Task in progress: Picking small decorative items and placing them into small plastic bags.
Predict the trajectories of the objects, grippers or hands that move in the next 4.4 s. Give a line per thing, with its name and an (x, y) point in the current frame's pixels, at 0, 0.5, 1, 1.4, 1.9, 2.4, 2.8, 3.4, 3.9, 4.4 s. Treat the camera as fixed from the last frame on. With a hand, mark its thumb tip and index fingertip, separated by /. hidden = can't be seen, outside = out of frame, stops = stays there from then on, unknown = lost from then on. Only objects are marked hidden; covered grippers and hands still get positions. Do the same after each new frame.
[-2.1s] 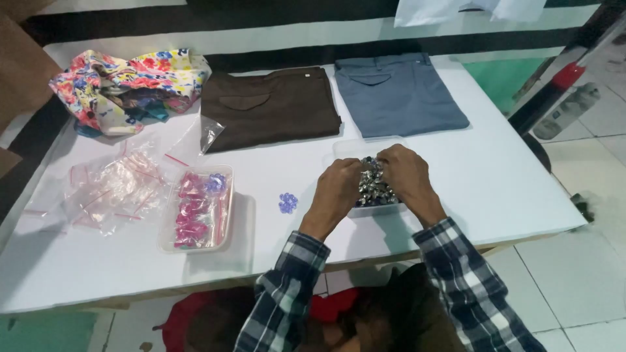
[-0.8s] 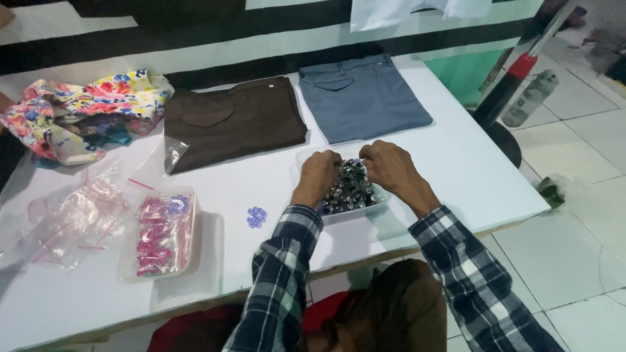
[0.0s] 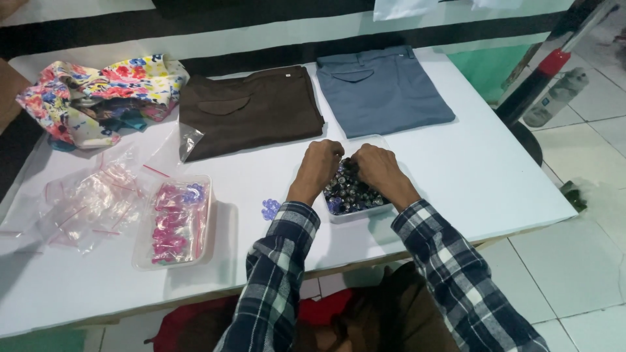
left hand: (334, 157)/(341, 151) (335, 157)/(342, 146) (344, 164)/(349, 152) (331, 166)/(332, 153) (337, 166)/(337, 156) (326, 169)/(322, 157) (261, 219)/(256, 212) (268, 223)/(257, 205) stops
right hand: (364, 162)/(363, 164) (352, 157)/(349, 156) (353, 160)/(345, 155) (337, 168)/(335, 151) (342, 170)/(342, 153) (337, 169)/(337, 157) (284, 225)/(281, 215) (272, 219)/(279, 195) (268, 221)/(272, 196) (270, 219)/(271, 197)

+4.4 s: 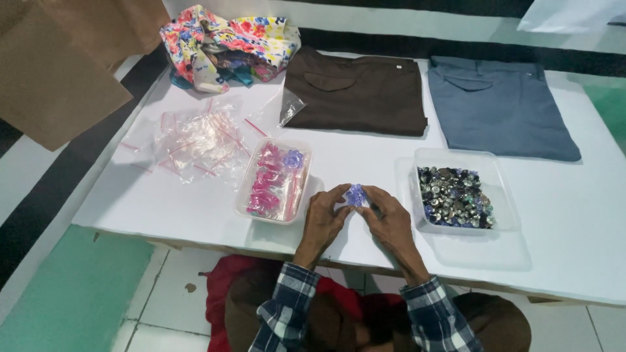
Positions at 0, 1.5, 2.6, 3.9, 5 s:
small clear zip bag: hidden hidden (182, 180) (310, 281) (373, 228)
left hand: (353, 208)/(350, 186) (187, 184)/(182, 168) (172, 191)/(167, 169) (314, 258)/(311, 251) (368, 218)/(356, 201)
right hand: (357, 207)/(362, 186) (189, 204)/(193, 172) (185, 195)/(200, 168) (319, 263)/(312, 249) (381, 226)/(381, 222)

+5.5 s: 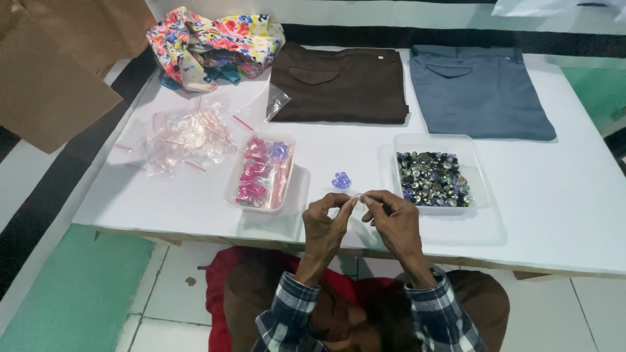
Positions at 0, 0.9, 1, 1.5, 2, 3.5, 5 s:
small clear zip bag: (356, 206) (358, 211) (361, 213) (363, 220) (361, 218) (327, 205) (321, 192)
left hand: (359, 198)/(354, 201) (355, 209)/(357, 209) (362, 218)/(362, 206) (361, 234)/(366, 223) (356, 229)/(360, 224) (315, 209)/(318, 202) (314, 192)/(313, 186)
right hand: (365, 200)/(359, 196) (368, 206)/(360, 204) (368, 208)/(364, 207) (375, 219)/(362, 220) (382, 215)/(363, 213) (354, 184)/(347, 180) (357, 183)/(351, 179)

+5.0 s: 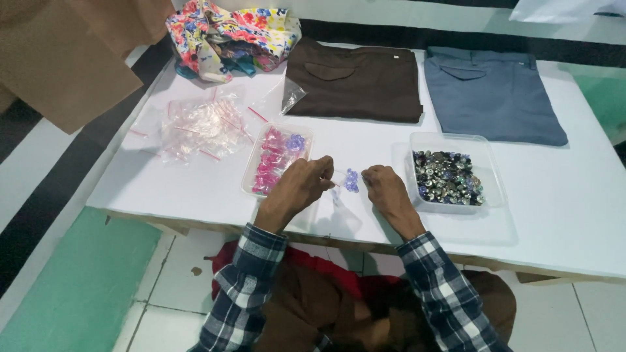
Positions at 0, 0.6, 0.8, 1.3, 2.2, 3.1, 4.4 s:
bunch of purple beads: (351, 181) (353, 186) (351, 181) (351, 185) (349, 190) (335, 195) (331, 194)
right hand: (369, 181)/(363, 176) (351, 175)/(346, 162) (365, 170)/(354, 161) (366, 190)/(347, 172) (352, 171)/(343, 163) (363, 190)/(359, 182) (352, 198)/(347, 192)

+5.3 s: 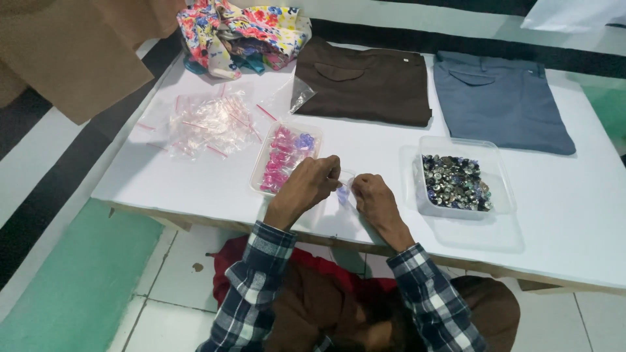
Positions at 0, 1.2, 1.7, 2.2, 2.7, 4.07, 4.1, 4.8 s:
small clear zip bag: (343, 188) (358, 195) (367, 214) (367, 220) (344, 200) (295, 144) stops
bunch of purple beads: (343, 196) (355, 211) (371, 225) (367, 227) (346, 211) (297, 145) stops
left hand: (336, 186)/(334, 180) (366, 202)/(361, 175) (382, 217)/(370, 193) (378, 214)/(380, 209) (340, 190)/(338, 186) (285, 135)/(287, 125) stops
right hand: (356, 191)/(354, 188) (373, 202)/(365, 181) (385, 203)/(383, 198) (380, 209)/(379, 205) (352, 214)/(352, 200) (298, 155)/(303, 138) stops

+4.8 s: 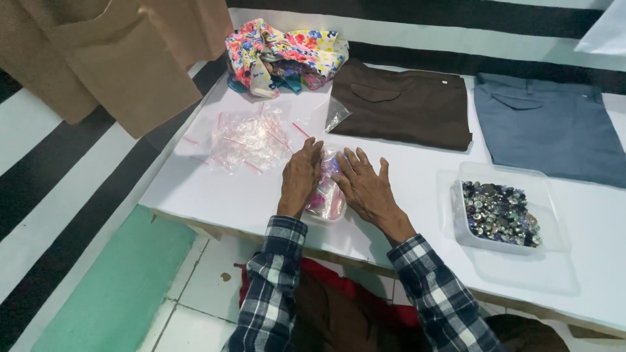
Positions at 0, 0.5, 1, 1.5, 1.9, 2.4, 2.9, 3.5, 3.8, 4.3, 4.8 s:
left hand: (320, 157)/(321, 144) (320, 155)/(324, 145) (322, 153)/(323, 141) (328, 144)/(323, 140) (447, 179)/(452, 169) (472, 206)/(482, 198) (477, 206)/(483, 200) (478, 203)/(486, 202) (474, 203)/(484, 201) (486, 199)/(497, 188) (485, 188)/(499, 177)
right hand: (334, 177)/(338, 158) (334, 178)/(338, 159) (335, 179)/(338, 155) (353, 181)/(359, 158) (517, 184)/(505, 179) (507, 198)/(494, 189) (525, 224)/(514, 222) (520, 186)/(507, 186) (502, 198)/(499, 194) (516, 187)/(503, 185) (522, 203)/(509, 200)

